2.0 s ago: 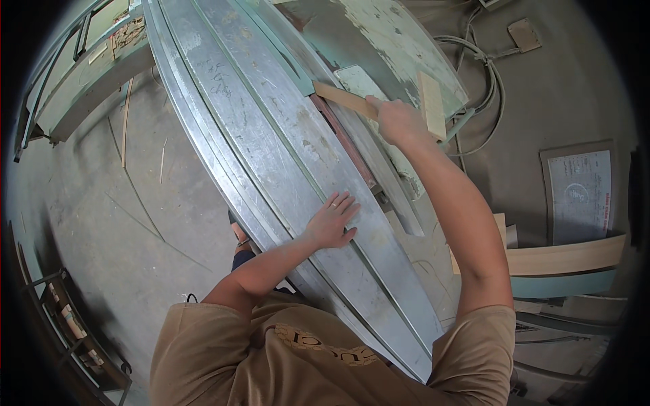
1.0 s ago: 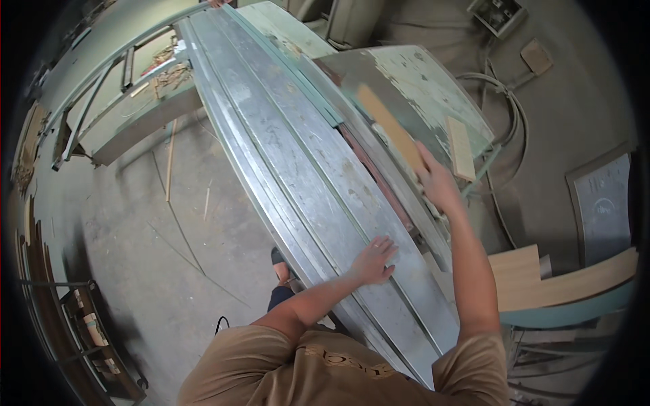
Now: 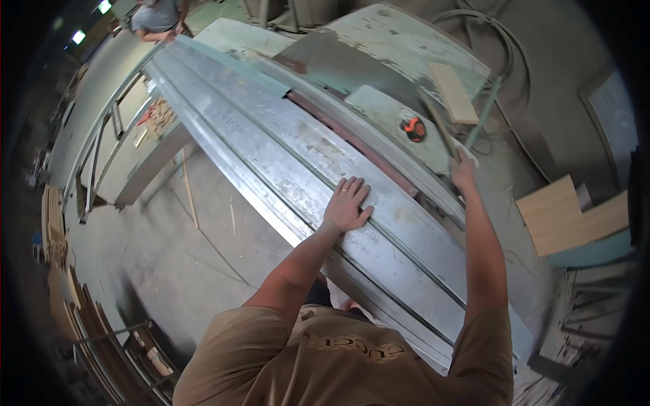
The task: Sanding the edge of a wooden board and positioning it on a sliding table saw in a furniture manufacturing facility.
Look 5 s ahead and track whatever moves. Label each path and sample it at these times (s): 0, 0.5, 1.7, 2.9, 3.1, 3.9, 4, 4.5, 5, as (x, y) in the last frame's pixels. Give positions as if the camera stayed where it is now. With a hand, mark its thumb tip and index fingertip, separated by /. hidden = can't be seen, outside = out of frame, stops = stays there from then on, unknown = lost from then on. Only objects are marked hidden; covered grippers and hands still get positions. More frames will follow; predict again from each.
aluminium sliding saw table: (320, 183) (305, 182) (379, 243) (442, 298) (466, 323) (475, 348) (479, 342) (492, 332) (492, 332)
left hand: (369, 209)/(366, 187) (368, 209)/(365, 191) (398, 278)/(396, 259) (401, 295)/(403, 278) (428, 341)/(436, 327) (475, 363)/(480, 353) (480, 356)/(483, 346) (539, 391)/(545, 385) (533, 376)/(532, 371)
right hand: (447, 158)/(454, 145) (456, 218)/(464, 204) (464, 331)/(474, 329) (442, 365)/(454, 361) (386, 399)/(390, 397) outside outside outside outside

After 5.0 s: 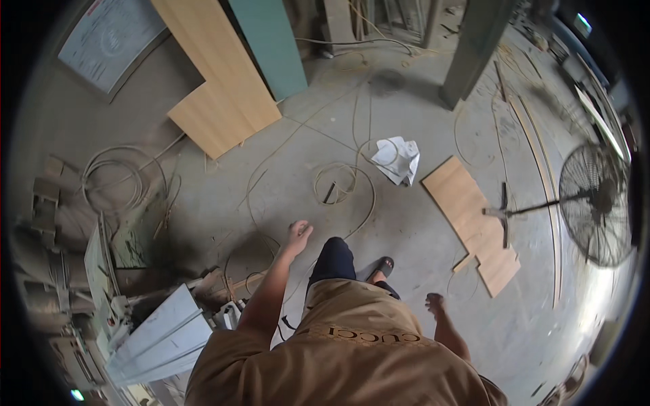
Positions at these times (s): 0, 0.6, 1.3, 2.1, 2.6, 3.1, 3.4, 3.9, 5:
large green board: (268, 43) (268, 43) (268, 43) outside outside outside (204, 3) (197, 123) (190, 334)
left hand: (311, 227)/(307, 223) (299, 155)/(299, 153) (284, 105)/(280, 109) (277, 94)/(270, 99) (290, 72)/(287, 84) (261, 8)/(243, 18) (260, 29)/(252, 34) (256, 135)/(254, 126) (206, 355)/(210, 348)
right hand: (427, 295)/(424, 295) (426, 178)/(425, 181) (304, 15)/(305, 16) outside outside outside outside (207, 27)/(198, 36) (180, 269)/(190, 254)

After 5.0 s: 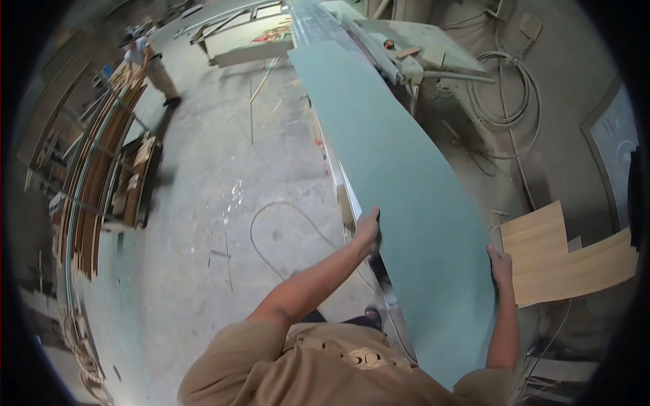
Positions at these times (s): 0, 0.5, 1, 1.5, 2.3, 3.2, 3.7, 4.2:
large green board: (416, 203) (380, 162) (362, 112) (369, 116) (367, 118) (366, 111) (365, 104) (358, 110)
left hand: (384, 209)/(387, 211) (340, 148)/(341, 153) (329, 97)/(329, 101) (331, 85)/(330, 74) (358, 102)/(368, 93) (362, 100)/(370, 93) (360, 100)/(368, 93) (341, 44)/(342, 45)
right hand: (493, 253)/(498, 272) (442, 192)/(448, 213) (411, 130)/(419, 144) (374, 147)/(390, 149) (379, 182)/(393, 187) (362, 229)/(363, 248) (371, 224)/(366, 230) (341, 190)/(346, 204)

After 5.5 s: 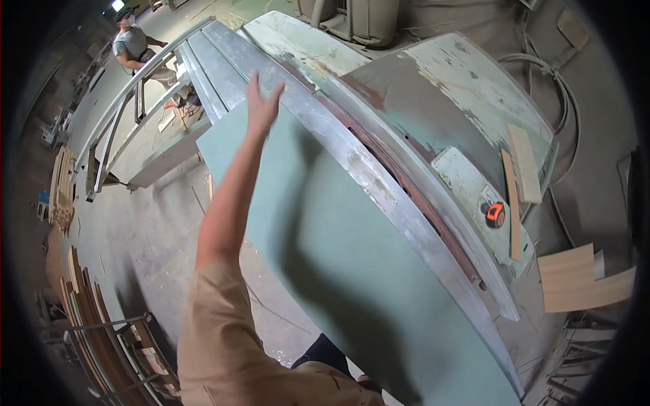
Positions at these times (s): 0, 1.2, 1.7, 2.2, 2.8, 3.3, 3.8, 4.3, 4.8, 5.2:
large green board: (355, 254) (420, 337) (460, 366) (440, 349) (452, 368) (465, 374) (481, 394) (490, 398) (494, 393) (493, 381)
aluminium sliding saw table: (371, 183) (371, 183) (371, 183) (371, 183) (486, 342) (494, 345) (509, 374) (511, 385) outside outside
left hand: (279, 86)/(255, 75) (305, 277)/(309, 270) (336, 279)/(342, 272) (346, 322)/(350, 310) (408, 374)/(395, 363) (438, 401)/(426, 395) outside outside (443, 387)/(427, 386) (450, 388)/(426, 391)
right hand: outside (444, 400)/(442, 394) outside/(456, 405) (463, 402)/(460, 394) outside outside outside outside outside outside

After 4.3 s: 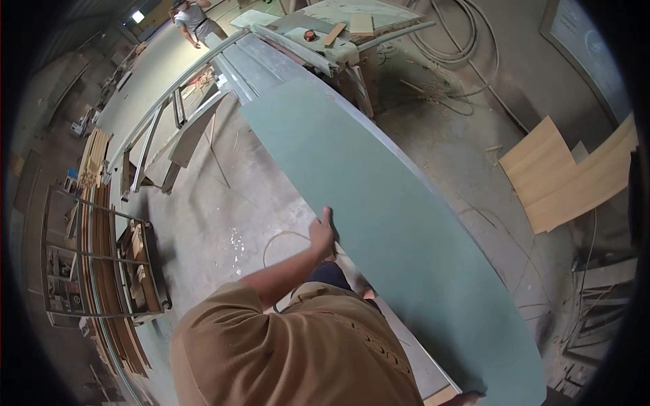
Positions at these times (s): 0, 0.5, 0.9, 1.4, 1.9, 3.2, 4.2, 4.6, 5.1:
large green board: (401, 223) (395, 200) (382, 174) (365, 153) (357, 145) (310, 93) (317, 100) (314, 98) (322, 113)
aluminium sliding saw table: (381, 140) (339, 226) (328, 205) (313, 179) (311, 171) (264, 99) (264, 99) (264, 99) (270, 118)
left hand: (327, 208)/(327, 224) (303, 149)/(294, 157) (300, 137)/(282, 143) (309, 126)/(283, 120) (310, 120)/(285, 116) (294, 68)/(286, 63) stops
right hand: (479, 366)/(476, 367) (477, 349)/(461, 350) (439, 341)/(462, 337) (466, 332)/(455, 328) (467, 322)/(456, 320) (306, 140)/(318, 123) (394, 127)/(402, 123) (389, 121)/(397, 120) (377, 110)/(386, 111)

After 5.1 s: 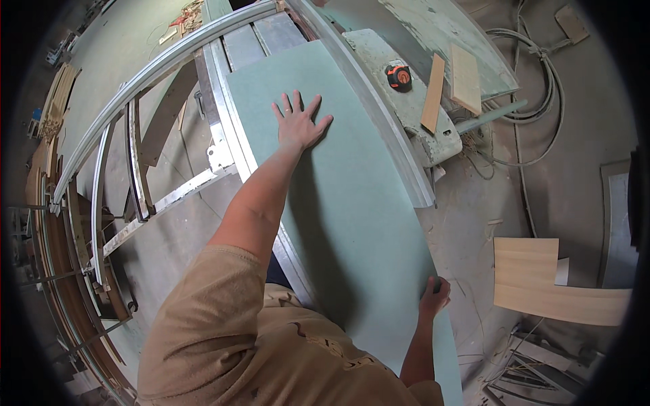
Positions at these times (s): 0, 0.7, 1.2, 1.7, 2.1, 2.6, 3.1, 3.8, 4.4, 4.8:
large green board: (355, 218) (351, 206) (348, 200) (355, 200) (357, 217) (348, 205) (349, 204) (363, 236) (363, 241) (372, 271)
aluminium sliding saw table: (284, 249) (279, 234) (276, 230) (278, 228) (291, 258) (281, 244) (281, 244) (290, 259) (296, 265) (313, 299)
right hand: (430, 278)/(438, 278) (422, 252)/(431, 254) (415, 236)/(425, 238) (427, 277)/(437, 278) (427, 272)/(437, 274) (419, 253)/(431, 257) (414, 241)/(429, 244) (320, 298)/(334, 277) (320, 292)/(335, 271) (319, 291)/(337, 270)

